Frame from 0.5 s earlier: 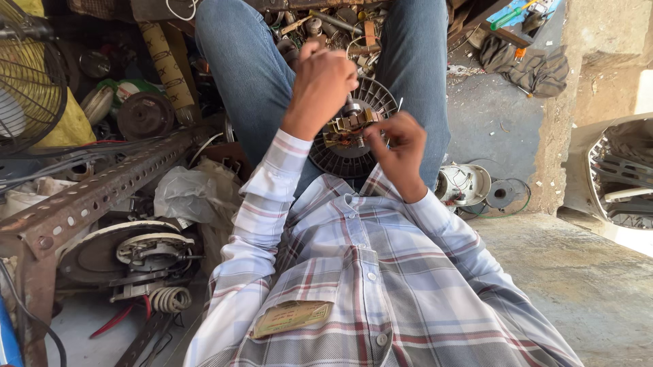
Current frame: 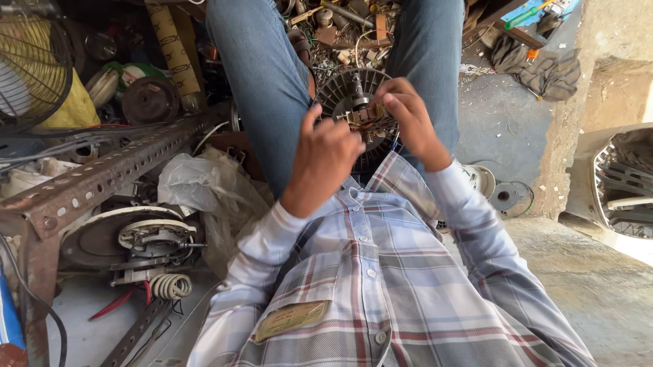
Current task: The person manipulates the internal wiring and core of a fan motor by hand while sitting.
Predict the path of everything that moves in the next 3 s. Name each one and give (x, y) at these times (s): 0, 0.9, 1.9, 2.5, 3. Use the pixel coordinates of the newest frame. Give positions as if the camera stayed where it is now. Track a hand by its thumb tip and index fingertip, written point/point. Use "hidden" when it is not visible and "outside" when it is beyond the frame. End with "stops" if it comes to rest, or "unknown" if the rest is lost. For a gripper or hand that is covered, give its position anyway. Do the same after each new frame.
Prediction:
left hand: (365, 145)/(357, 142) (351, 82)/(344, 84) (377, 80)/(371, 85) (356, 128)/(346, 132) (366, 135)/(363, 142)
right hand: (381, 97)/(372, 105) (385, 95)/(371, 102) (372, 130)/(377, 135) (385, 92)/(375, 103) (369, 145)/(375, 137)

